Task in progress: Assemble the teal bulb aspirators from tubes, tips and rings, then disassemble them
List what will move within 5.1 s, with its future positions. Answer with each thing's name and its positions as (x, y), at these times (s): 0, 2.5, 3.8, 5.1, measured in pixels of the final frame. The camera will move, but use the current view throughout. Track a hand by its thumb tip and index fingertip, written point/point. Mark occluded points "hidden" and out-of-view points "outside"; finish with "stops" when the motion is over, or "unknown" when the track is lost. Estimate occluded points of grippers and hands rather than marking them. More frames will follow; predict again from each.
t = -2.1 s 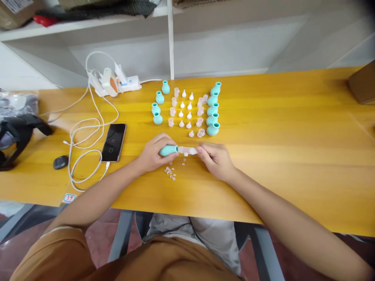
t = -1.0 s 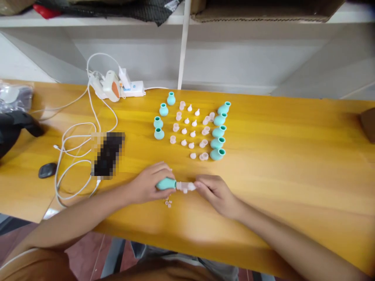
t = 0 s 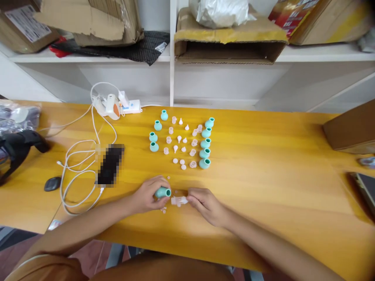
teal bulb: (163, 193) (100, 258) (166, 196) (172, 173)
clear tube with white tip: (179, 201) (213, 225) (220, 193) (188, 176)
left hand: (168, 198)/(169, 193) (101, 271)/(111, 259) (173, 203)/(170, 194) (176, 180)/(177, 169)
right hand: (187, 197)/(196, 207) (235, 247)/(226, 221) (204, 184)/(209, 197) (190, 178)/(185, 178)

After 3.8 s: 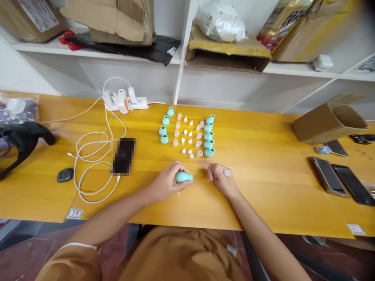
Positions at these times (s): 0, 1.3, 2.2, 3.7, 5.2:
teal bulb: (183, 177) (182, 166) (182, 168) (186, 173) (230, 115)
clear tube with white tip: (227, 173) (200, 163) (197, 167) (197, 169) (238, 111)
left hand: (191, 182)/(187, 175) (188, 165)/(190, 156) (190, 167)/(190, 161) (193, 175)/(193, 165) (188, 168)/(192, 169)
right hand: (213, 166)/(216, 178) (201, 163)/(197, 163) (197, 168)/(196, 168) (197, 169)/(196, 170) (243, 103)/(247, 111)

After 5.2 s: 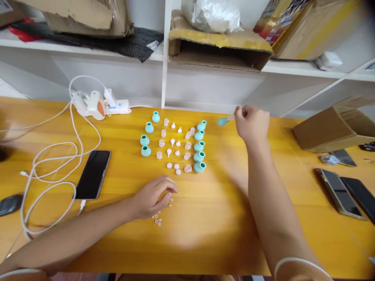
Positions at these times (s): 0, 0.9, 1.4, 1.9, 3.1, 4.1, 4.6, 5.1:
teal bulb: (223, 122) (222, 128) stops
white cone tip: (178, 172) (178, 172) (178, 172) (178, 172) (179, 170) (177, 181) (176, 185) (177, 185)
small clear ring: hidden hidden (164, 186) (164, 186) hidden (173, 184) hidden hidden
left hand: (170, 193)/(175, 194) (171, 190)/(174, 195) (157, 175)/(159, 181) (163, 176)/(165, 178) (169, 184)/(169, 182) (176, 187)/(167, 181) (176, 189)/(169, 183) (177, 191)/(171, 187)
right hand: (237, 109)/(242, 119) (235, 112)/(238, 121) (227, 136)/(228, 145) unknown

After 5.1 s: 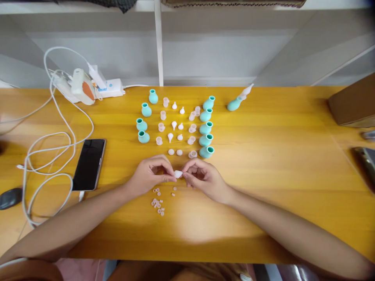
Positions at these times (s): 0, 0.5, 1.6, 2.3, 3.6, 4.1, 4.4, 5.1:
clear tube: (193, 155) (193, 155) (193, 155) (193, 155) (189, 164) (183, 189) (184, 187) (186, 183)
small clear ring: hidden hidden hidden (166, 166) hidden hidden (177, 176) (179, 184)
left hand: (179, 180)/(172, 176) (178, 182)/(170, 173) (176, 176)/(170, 172) (166, 162)/(165, 167) (173, 186)/(175, 188) (176, 180)/(174, 179) (177, 177)/(173, 173) (180, 190)/(177, 184)
right hand: (182, 175)/(183, 174) (182, 174)/(183, 174) (183, 175)/(186, 175) (184, 178)/(182, 179) (189, 171)/(190, 165) (179, 195)/(187, 189) (179, 197)/(185, 187) (181, 193)/(185, 182)

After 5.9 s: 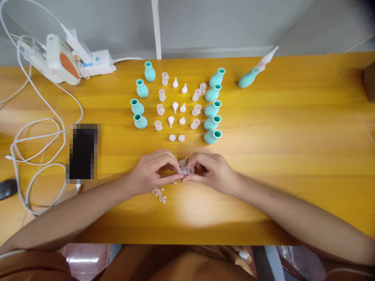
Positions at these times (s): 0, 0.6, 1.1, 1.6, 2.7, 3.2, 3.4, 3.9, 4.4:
clear tube: (187, 171) (188, 171) (189, 170) (189, 172) (188, 172) (190, 176) (189, 177) (190, 181) (190, 181)
small clear ring: (180, 172) (182, 174) (182, 171) (182, 172) (182, 174) (183, 177) (183, 179) (184, 182) (184, 184)
left hand: (183, 177)/(179, 173) (182, 177)/(181, 173) (182, 175)/(181, 171) (181, 173)/(181, 171) (183, 178)/(181, 175) (184, 181)/(181, 176) (184, 183)/(181, 179) (185, 185)/(182, 182) (186, 188)/(183, 182)
right hand: (183, 183)/(189, 172) (183, 183)/(189, 173) (184, 182)/(190, 172) (183, 185)/(190, 173) (183, 184)/(190, 173) (184, 189)/(189, 176) (184, 191)/(188, 178) (185, 193)/(188, 181) (186, 194)/(188, 182)

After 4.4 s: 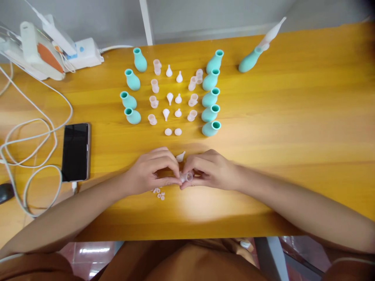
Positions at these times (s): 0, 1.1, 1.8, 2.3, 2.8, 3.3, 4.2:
white cone tip: (180, 157) hidden (175, 160) (179, 165) (181, 168) (180, 168) (180, 174)
clear tube: (186, 177) (189, 175) (191, 166) (194, 162) (193, 168) (193, 168) (192, 174)
left hand: (182, 185)/(180, 178) (174, 163)/(176, 164) (174, 164)/(169, 161) (178, 172)/(170, 170) (179, 176)/(172, 173) (180, 174)/(179, 168) (180, 179)/(178, 178)
right hand: (182, 191)/(185, 178) (183, 191)/(192, 175) (183, 186)/(191, 166) (184, 179)/(193, 161) (184, 182)/(196, 169) (183, 181)/(196, 172) (181, 187)/(196, 178)

